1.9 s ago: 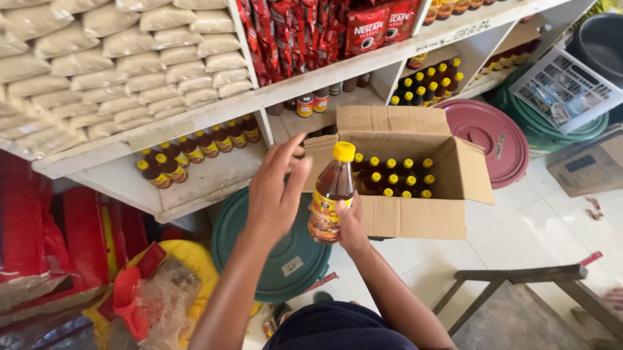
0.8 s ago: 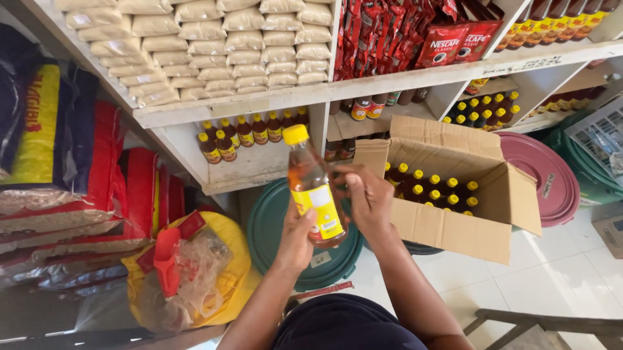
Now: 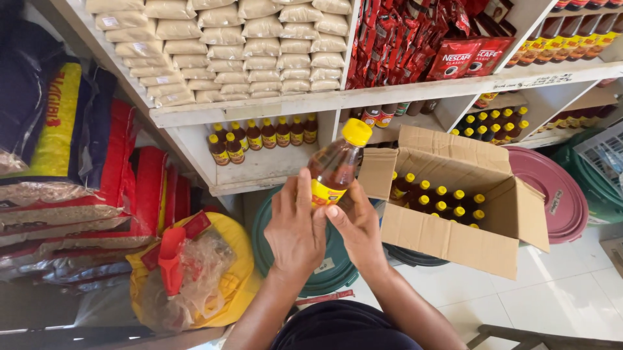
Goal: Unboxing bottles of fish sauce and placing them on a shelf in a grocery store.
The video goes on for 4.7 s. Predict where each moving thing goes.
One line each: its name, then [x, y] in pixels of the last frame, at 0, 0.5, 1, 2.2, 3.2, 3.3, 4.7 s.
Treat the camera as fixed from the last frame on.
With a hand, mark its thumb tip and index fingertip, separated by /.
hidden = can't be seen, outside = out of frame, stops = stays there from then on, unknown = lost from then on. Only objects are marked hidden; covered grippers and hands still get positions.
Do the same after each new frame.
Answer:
yellow-capped fish sauce bottle: [334, 170] [339, 183] [322, 181] [268, 192] [250, 151] stops
left hand: [325, 205]/[301, 169] [299, 190]/[314, 178] [314, 215]/[305, 194] [275, 204]/[261, 196] [255, 158]/[242, 155] stops
right hand: [330, 207]/[334, 173] [339, 197]/[338, 173] [316, 207]/[328, 181] [275, 205]/[277, 193] [256, 156]/[257, 149] stops

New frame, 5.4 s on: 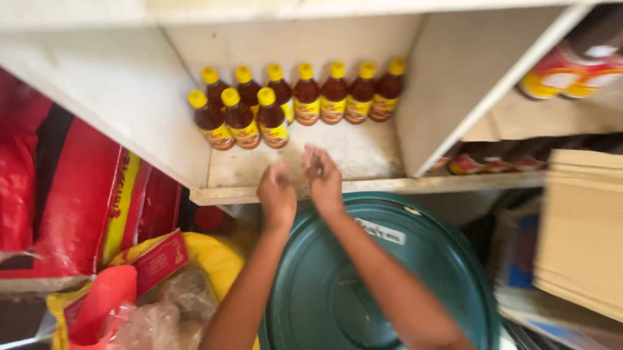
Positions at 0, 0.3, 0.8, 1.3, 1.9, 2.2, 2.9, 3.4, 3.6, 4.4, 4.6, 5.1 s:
left hand: [284, 175]/[283, 164] [321, 257]/[322, 249] outside outside outside outside unknown
right hand: [309, 163]/[307, 148] [341, 268]/[338, 255] outside outside [591, 233]/[594, 225] outside unknown

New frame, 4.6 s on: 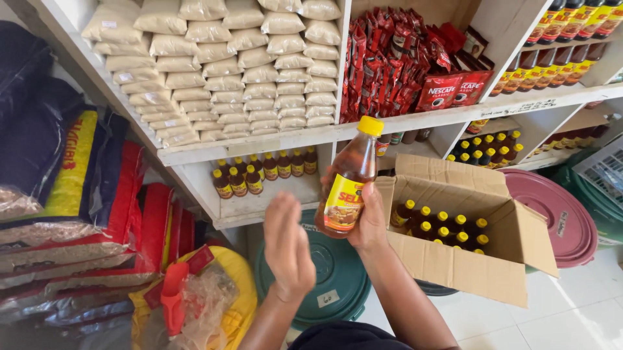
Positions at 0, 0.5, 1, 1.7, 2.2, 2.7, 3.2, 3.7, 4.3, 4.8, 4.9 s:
yellow-capped fish sauce bottle: [349, 179] [338, 183] [336, 223] [317, 230] [306, 239] [292, 218] [277, 192] [269, 176] [264, 173] stops
left hand: [293, 223]/[292, 198] [344, 227]/[319, 188] [355, 252]/[333, 220] [329, 255]/[310, 239] [313, 263]/[299, 249] [299, 227]/[285, 219] [283, 197]/[270, 192] [272, 183]/[261, 179] stops
right hand: [370, 186]/[345, 161] [363, 203]/[353, 175] [360, 196]/[340, 212] [326, 266]/[330, 238] [305, 265]/[316, 245] [296, 228]/[298, 213] [282, 198]/[283, 184] [270, 185]/[273, 172] stops

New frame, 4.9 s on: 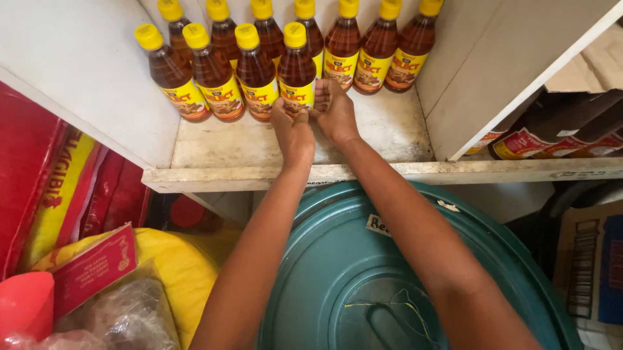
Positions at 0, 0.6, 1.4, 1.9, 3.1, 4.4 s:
yellow-capped fish sauce bottle: [296, 71] [311, 64] stops
left hand: [303, 111]/[280, 98] [308, 129]/[293, 110] outside unknown
right hand: [305, 110]/[314, 86] [350, 104]/[356, 86] unknown

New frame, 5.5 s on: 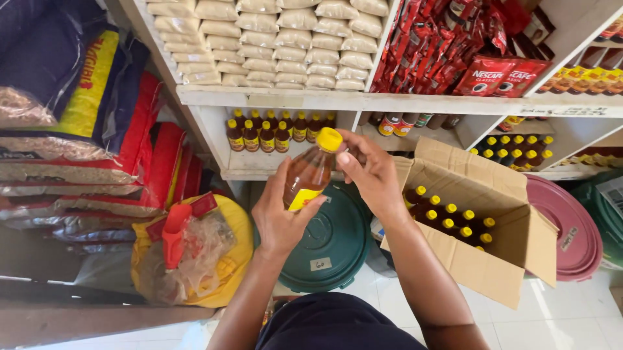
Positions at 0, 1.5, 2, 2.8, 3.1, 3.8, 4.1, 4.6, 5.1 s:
yellow-capped fish sauce bottle: [310, 173] [317, 160] [314, 181] [301, 181] [305, 166] [298, 138] stops
left hand: [321, 196]/[285, 157] [299, 200]/[299, 182] [306, 224]/[307, 209] [308, 198]/[298, 182] [306, 177]/[298, 162] [289, 160]/[290, 148] [291, 160]/[290, 147] [292, 158]/[289, 145] [296, 164]/[294, 150]
right hand: [342, 155]/[337, 135] [354, 142]/[339, 144] [314, 193]/[321, 167] [307, 196]/[310, 177] [304, 177]/[311, 161] [293, 145]/[305, 135] [292, 144]/[300, 136] [298, 150]/[301, 139] [306, 156]/[309, 146]

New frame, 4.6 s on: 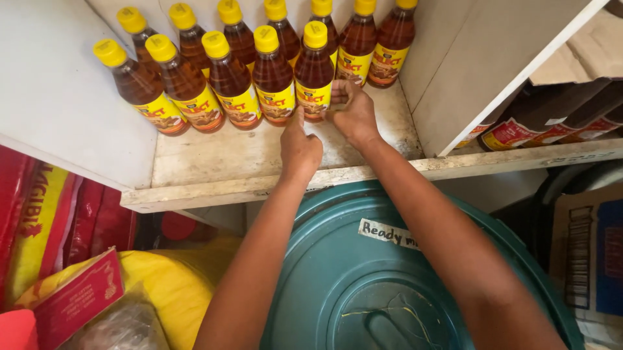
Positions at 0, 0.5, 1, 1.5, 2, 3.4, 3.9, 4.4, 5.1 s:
yellow-capped fish sauce bottle: [313, 74] [320, 59] stops
left hand: [308, 135]/[298, 105] [317, 152]/[309, 112] outside unknown
right hand: [321, 113]/[327, 86] [341, 127]/[350, 99] unknown

